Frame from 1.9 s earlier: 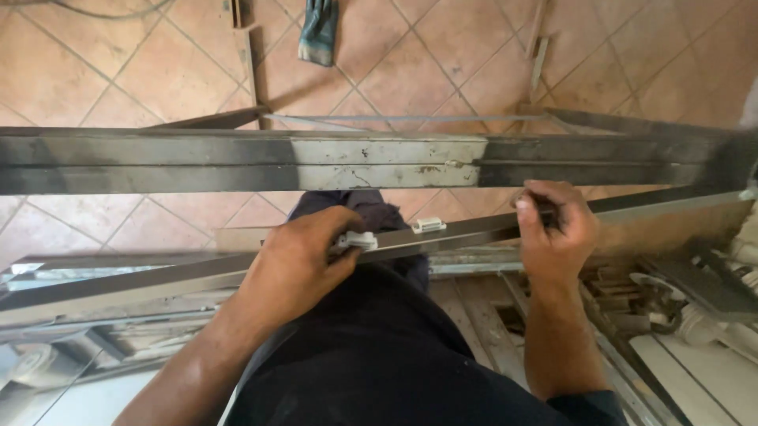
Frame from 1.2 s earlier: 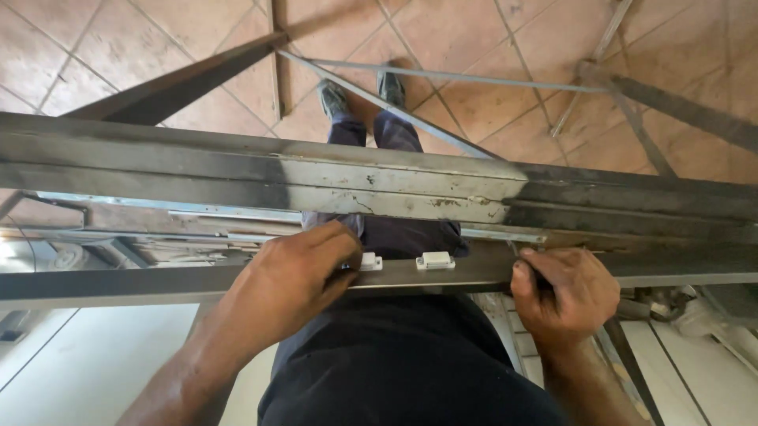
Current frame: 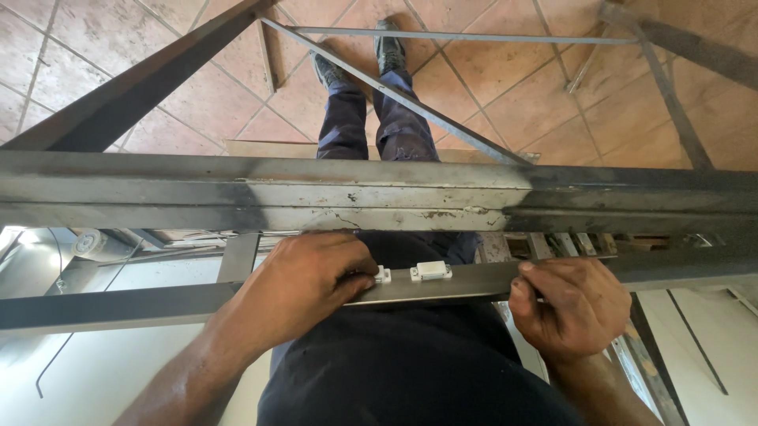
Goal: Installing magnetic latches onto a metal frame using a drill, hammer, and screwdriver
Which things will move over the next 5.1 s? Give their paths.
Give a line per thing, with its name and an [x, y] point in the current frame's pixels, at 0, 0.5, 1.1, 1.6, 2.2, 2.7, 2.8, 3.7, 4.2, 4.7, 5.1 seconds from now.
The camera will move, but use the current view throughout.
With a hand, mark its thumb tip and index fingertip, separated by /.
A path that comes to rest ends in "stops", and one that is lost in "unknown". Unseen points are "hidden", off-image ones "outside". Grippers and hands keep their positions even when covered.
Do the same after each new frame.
white magnetic latch: [380, 276] [380, 275] [378, 275] [380, 298] [369, 308] [370, 295] [372, 289] [369, 279] stops
long pointed metal rod: [610, 213] [610, 213] [610, 213] [610, 213] [681, 199] [671, 272] [696, 235] [544, 115] [485, 120] [443, 121] [445, 121]
right hand: [516, 285]/[526, 272] [515, 279]/[524, 270] [514, 280]/[524, 269] [581, 277]/[608, 245] [696, 178]/[708, 160] [711, 284]/[608, 258] [615, 239]/[549, 221] [431, 213]/[427, 202] [387, 216]/[389, 225] [378, 214]/[387, 208] [380, 210]/[389, 206]

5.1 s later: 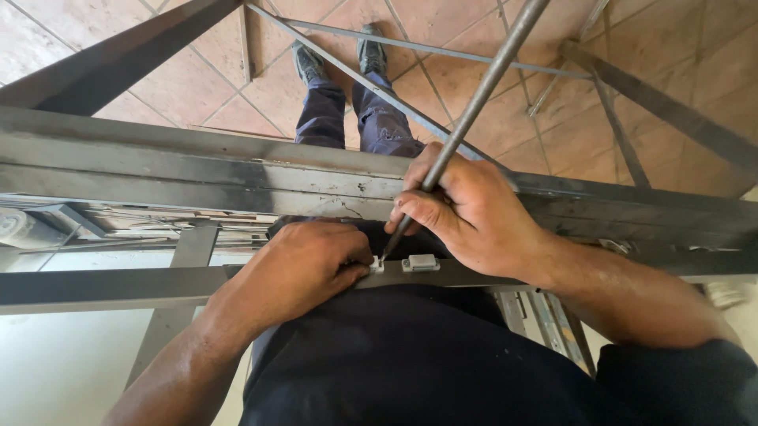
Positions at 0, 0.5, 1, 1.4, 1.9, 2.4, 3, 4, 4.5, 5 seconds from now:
white magnetic latch: [375, 265] [377, 264] [377, 264] [376, 265] [126, 159] outside outside stops
long pointed metal rod: [465, 124] [465, 119] [473, 117] [472, 120] [444, 91] [140, 171] [177, 170] stops
left hand: [364, 272]/[361, 266] [365, 270]/[362, 266] [365, 272]/[359, 266] [364, 269]/[360, 266] [97, 169]/[91, 170] outside [247, 334]/[256, 327] outside outside outside
right hand: [402, 199]/[405, 197] [400, 197]/[406, 197] [400, 203]/[402, 204] [408, 196]/[409, 204] [511, 214]/[521, 181] [232, 221]/[227, 210] [342, 324]/[360, 300] outside outside outside

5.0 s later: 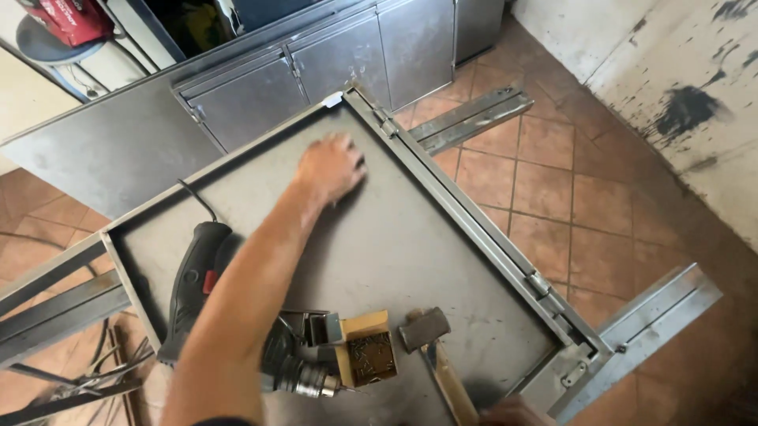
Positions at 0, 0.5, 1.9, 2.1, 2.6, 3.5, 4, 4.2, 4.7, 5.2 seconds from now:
wooden-handled club hammer: [437, 359] [445, 373] outside outside outside outside outside outside outside outside
small metal drill bit (punch): hidden [340, 236] outside outside outside outside outside outside outside outside
left hand: [362, 169]/[355, 160] [325, 252]/[325, 242] outside outside outside outside outside outside outside outside
right hand: [496, 424]/[486, 390] [448, 414]/[464, 334] outside outside outside outside outside outside outside outside

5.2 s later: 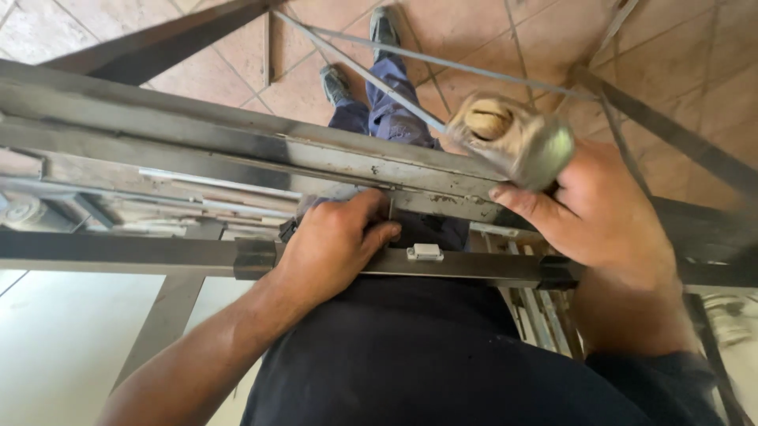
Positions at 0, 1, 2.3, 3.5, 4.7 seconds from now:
wooden-handled club hammer: [513, 144] [511, 130] [432, 173] [645, 269] outside
small metal drill bit (punch): [390, 212] [388, 213] [400, 213] [380, 198] hidden
left hand: [394, 231]/[377, 223] [391, 228]/[374, 221] [403, 231]/[387, 219] [394, 224]/[375, 217] outside
right hand: [495, 196]/[504, 176] [500, 180]/[510, 181] [455, 190]/[462, 191] [611, 302]/[598, 301] outside

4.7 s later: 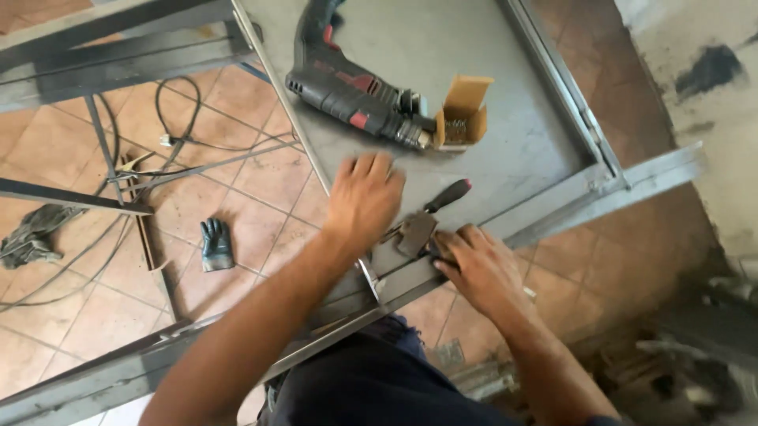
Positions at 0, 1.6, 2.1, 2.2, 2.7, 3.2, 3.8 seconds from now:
black and red power drill: [341, 85] hidden hidden hidden [114, 306] [126, 305] [123, 307]
left hand: [395, 186]/[392, 183] outside outside outside outside [7, 369]/outside [3, 368]/outside

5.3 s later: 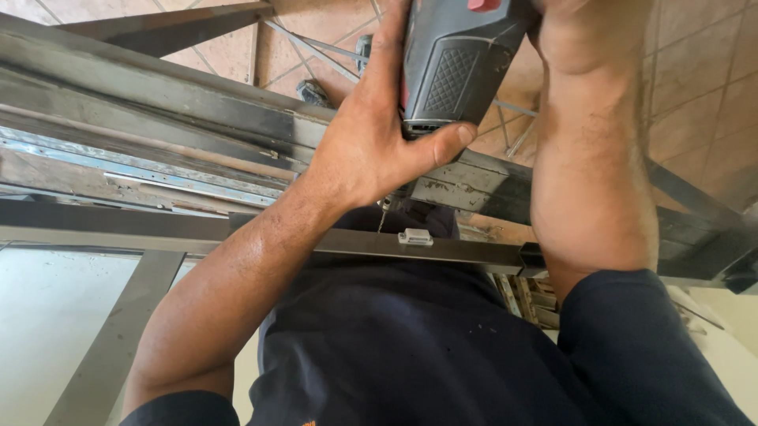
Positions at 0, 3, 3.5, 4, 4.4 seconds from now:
black and red power drill: [458, 62] [464, 61] [457, 67] [506, 86] outside
left hand: [465, 132]/outside [478, 131]/[413, 0] [466, 132]/outside [467, 210]/[444, 14] [645, 416]/[738, 263]

